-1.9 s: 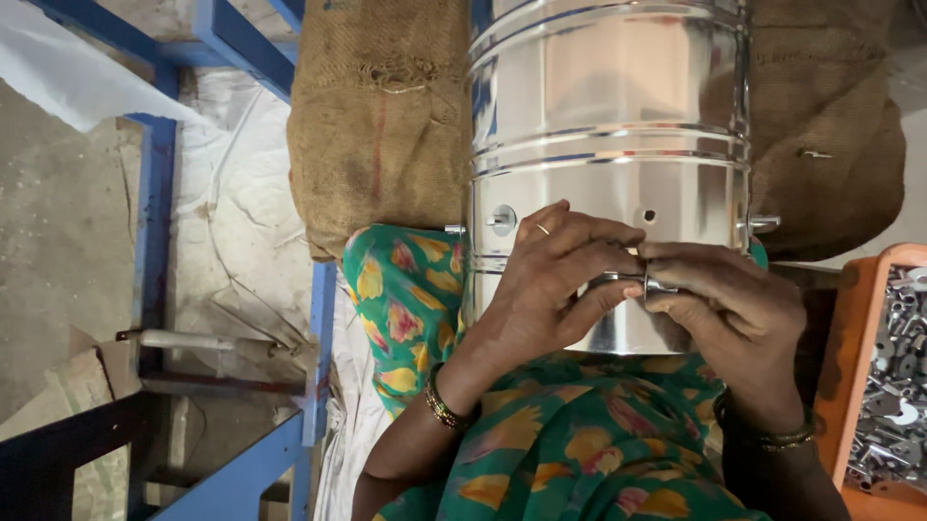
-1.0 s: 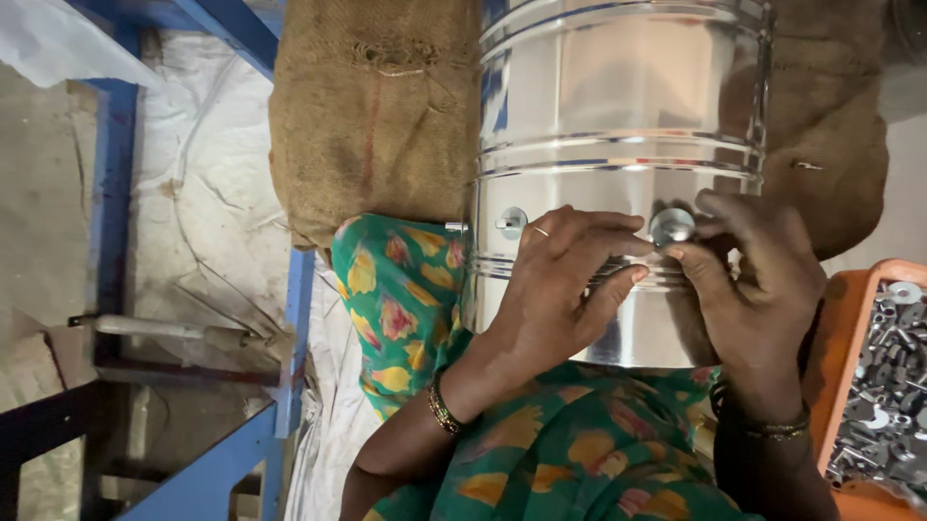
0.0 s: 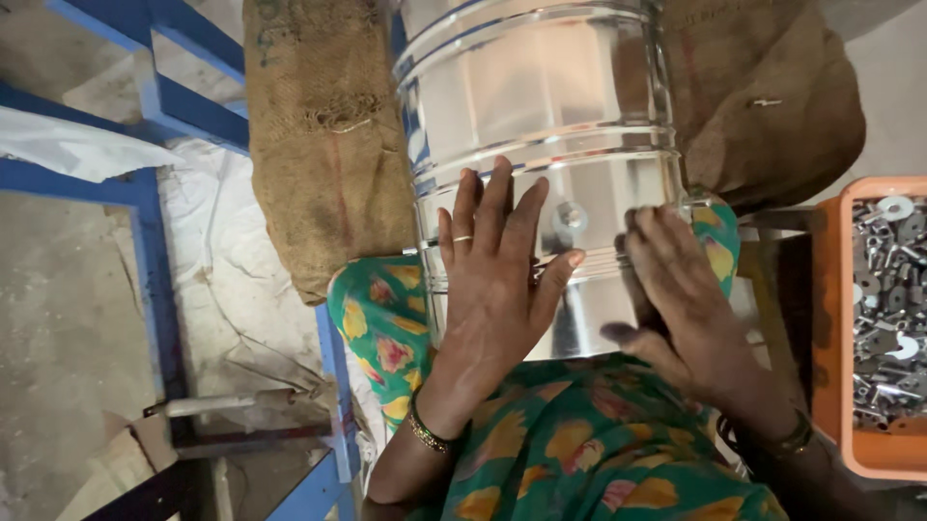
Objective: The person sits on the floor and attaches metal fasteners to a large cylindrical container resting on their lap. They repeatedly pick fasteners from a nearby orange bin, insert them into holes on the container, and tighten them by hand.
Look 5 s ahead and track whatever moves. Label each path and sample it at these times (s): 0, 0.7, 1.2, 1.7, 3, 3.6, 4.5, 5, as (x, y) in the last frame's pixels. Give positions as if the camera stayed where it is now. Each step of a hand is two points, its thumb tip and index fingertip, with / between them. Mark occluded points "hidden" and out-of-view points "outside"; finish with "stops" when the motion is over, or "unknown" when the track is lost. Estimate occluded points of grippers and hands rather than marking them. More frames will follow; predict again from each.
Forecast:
ribbed stainless steel drum: (543, 152) (534, 140) (568, 104) (560, 112) (555, 125) (520, 145) (511, 119) (504, 129)
metal bolt fastener with washer: (571, 219) (557, 230) (546, 221) (544, 221) (552, 218) (543, 220) (522, 229) (522, 230)
left hand: (574, 257)/(535, 186) (561, 235)/(556, 216) (565, 228)/(544, 204) (568, 225)/(544, 204) (570, 220)/(548, 200) (553, 228)/(530, 201) (538, 236)/(522, 217) (536, 240)/(520, 222)
right hand: (615, 327)/(636, 233) (665, 280)/(663, 238) (762, 272)/(750, 238) (925, 267)/(899, 269) outside (624, 414)/(599, 395) (592, 249)/(585, 231) (583, 259)/(576, 239)

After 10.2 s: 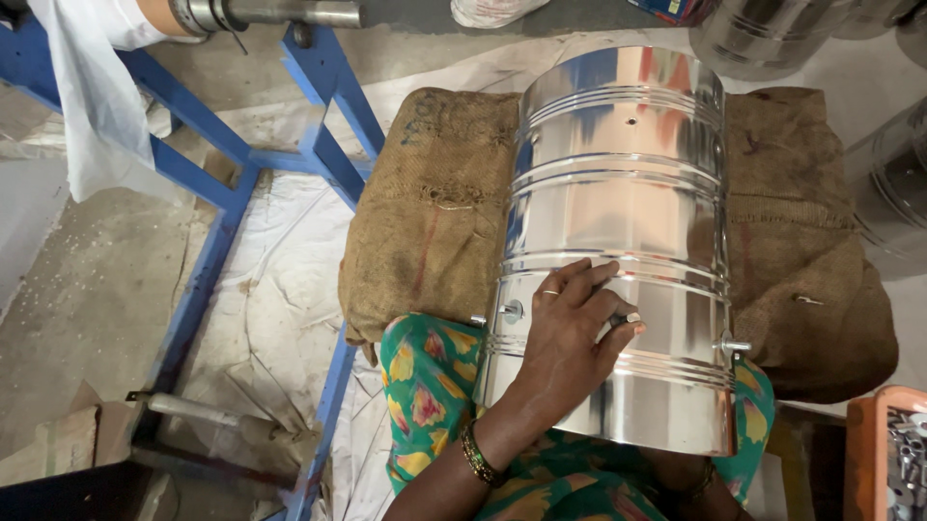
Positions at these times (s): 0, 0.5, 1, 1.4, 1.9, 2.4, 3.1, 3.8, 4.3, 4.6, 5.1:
ribbed stainless steel drum: (613, 246) (613, 245) (613, 246) (614, 244) (615, 248) (618, 247) (564, 247) (546, 236) (570, 221) (563, 224) (563, 225)
metal bolt fastener with washer: (626, 318) (624, 318) (625, 318) (625, 319) (626, 321) (626, 322) (521, 323) hidden hidden hidden hidden
left hand: (634, 330)/(625, 312) (634, 330)/(625, 312) (634, 330)/(624, 312) (635, 331)/(625, 313) (636, 332)/(623, 314) (637, 330)/(626, 312) (529, 327)/(512, 300) (601, 383)/(541, 307) (589, 347)/(582, 309) (617, 319)/(591, 283) (583, 284)/(570, 262)
right hand: (621, 382)/(621, 351) (620, 385)/(621, 352) (621, 386)/(621, 353) (618, 386)/(620, 352) (619, 385)/(622, 350) (620, 388)/(622, 353) (652, 452)/(635, 413) (731, 342)/(707, 349) (782, 297)/(764, 278) (773, 300)/(751, 279) (774, 302)/(752, 314)

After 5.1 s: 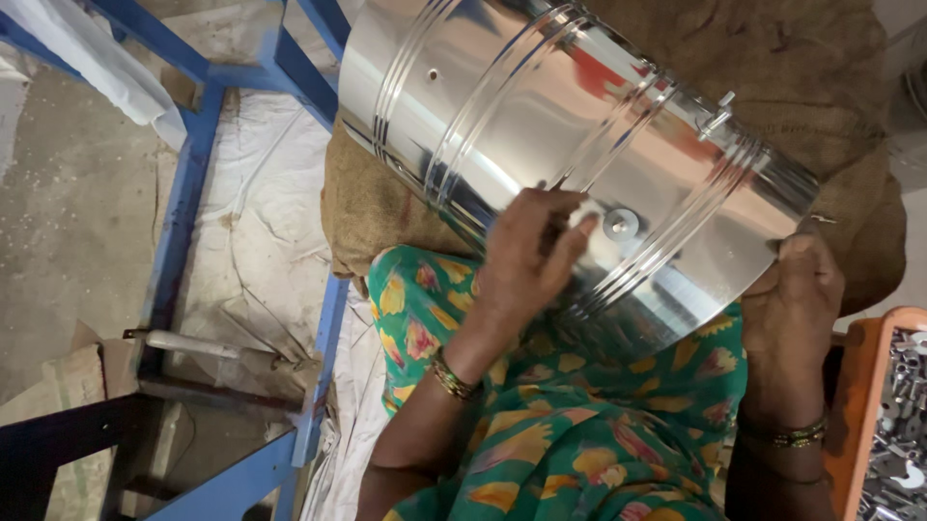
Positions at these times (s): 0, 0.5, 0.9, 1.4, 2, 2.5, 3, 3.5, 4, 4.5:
ribbed stainless steel drum: (568, 152) (561, 154) (558, 159) (555, 161) (540, 165) (549, 188) (538, 100) (562, 107) (598, 105) (571, 137)
metal bolt fastener with washer: hidden hidden hidden hidden (504, 326) (503, 350) (591, 246) (629, 217) hidden hidden
left hand: (594, 223)/(578, 197) (629, 248)/(620, 237) (606, 261)/(587, 239) (594, 260)/(578, 249) (461, 172)/(429, 133) (329, 73)/(317, 94) (300, 173)/(326, 187) (368, 213)/(389, 218) (603, 296)/(579, 301) (665, 321)/(666, 341)
right hand: (802, 231)/(774, 245) (687, 240)/(651, 225) (648, 263)/(622, 245) (627, 280)/(611, 253) (681, 353)/(659, 307) (674, 368)/(661, 348) (756, 172)/(758, 164) (799, 96)/(791, 95) (725, 183)/(741, 143) (683, 343)/(715, 280)

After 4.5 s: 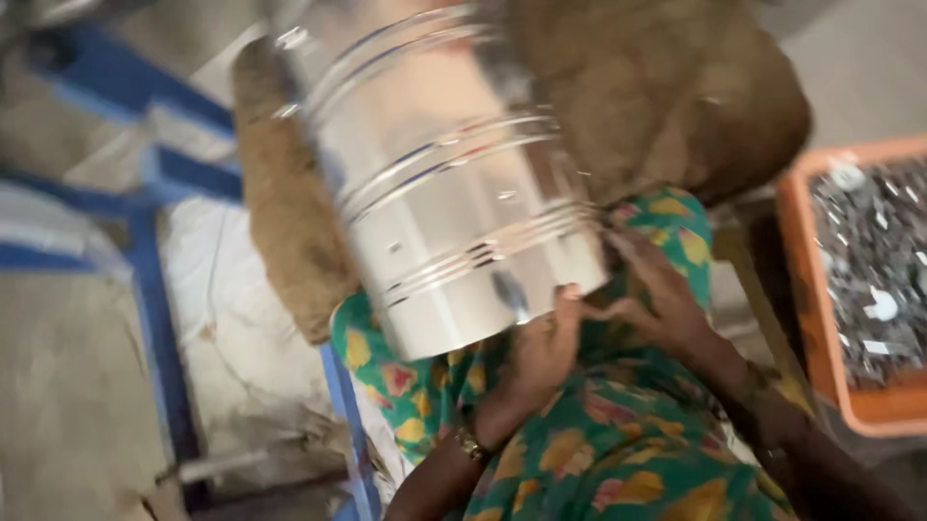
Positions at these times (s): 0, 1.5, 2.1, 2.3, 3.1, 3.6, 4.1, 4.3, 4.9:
ribbed stainless steel drum: (435, 152) (476, 132) (475, 131) (480, 155) (463, 177) (463, 177) (456, 183) (463, 179) (466, 178)
metal bolt fastener with washer: hidden hidden hidden hidden (507, 251) (498, 263) (569, 206) (598, 186) (549, 205)
left hand: (572, 294)/(588, 308) (525, 273)/(495, 221) (531, 268)/(503, 217) (528, 268)/(501, 217) (495, 271)/(478, 252) (488, 280)/(474, 261) (476, 275)/(458, 246) (445, 258)/(439, 231) (418, 259)/(415, 231)
right hand: (607, 302)/(613, 230) outside (924, 252)/(918, 241) (926, 247)/(916, 235) (532, 246)/(528, 234) (524, 257)/(519, 252) (575, 210)/(582, 197) (606, 194)/(617, 179) (566, 202)/(554, 184)

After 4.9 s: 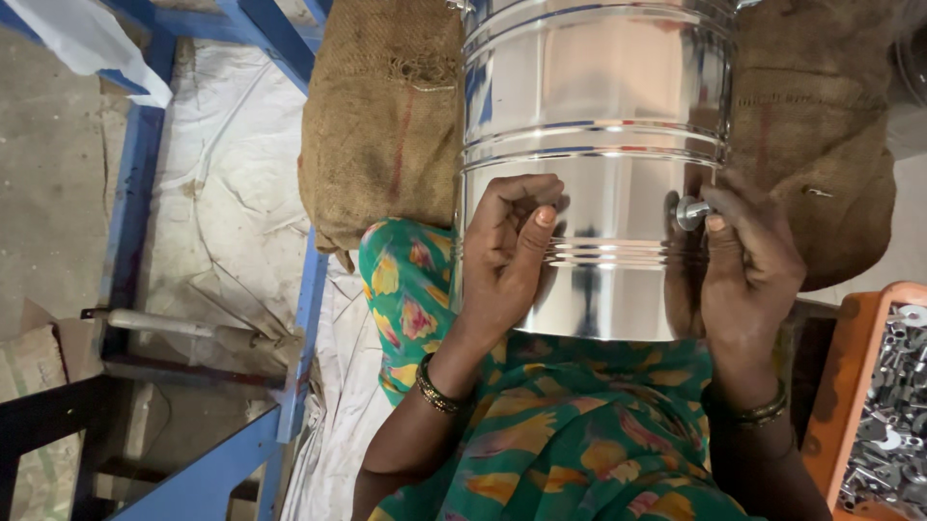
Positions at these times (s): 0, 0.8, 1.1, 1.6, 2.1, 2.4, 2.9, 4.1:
ribbed stainless steel drum: (594, 152) (569, 150) (545, 147) (531, 150) (611, 151) (624, 161) (625, 176) (624, 182)
metal bolt fastener with washer: (692, 211) (632, 218) (575, 216) (509, 226) (603, 216) (639, 224) (655, 229) (658, 228)
left hand: (549, 213)/(551, 183) (495, 218)/(488, 191) (450, 196)/(418, 161) (403, 198)/(415, 192) (496, 180)/(476, 150) (634, 263)/(611, 171) (634, 248)/(643, 212) (632, 230)/(631, 197)
right hand: (714, 215)/(710, 193) (661, 288)/(703, 237) (652, 281)/(681, 231) (640, 303)/(673, 235) (718, 281)/(745, 234) (721, 296)/(760, 239) (719, 302)/(761, 247) (716, 303)/(764, 247)

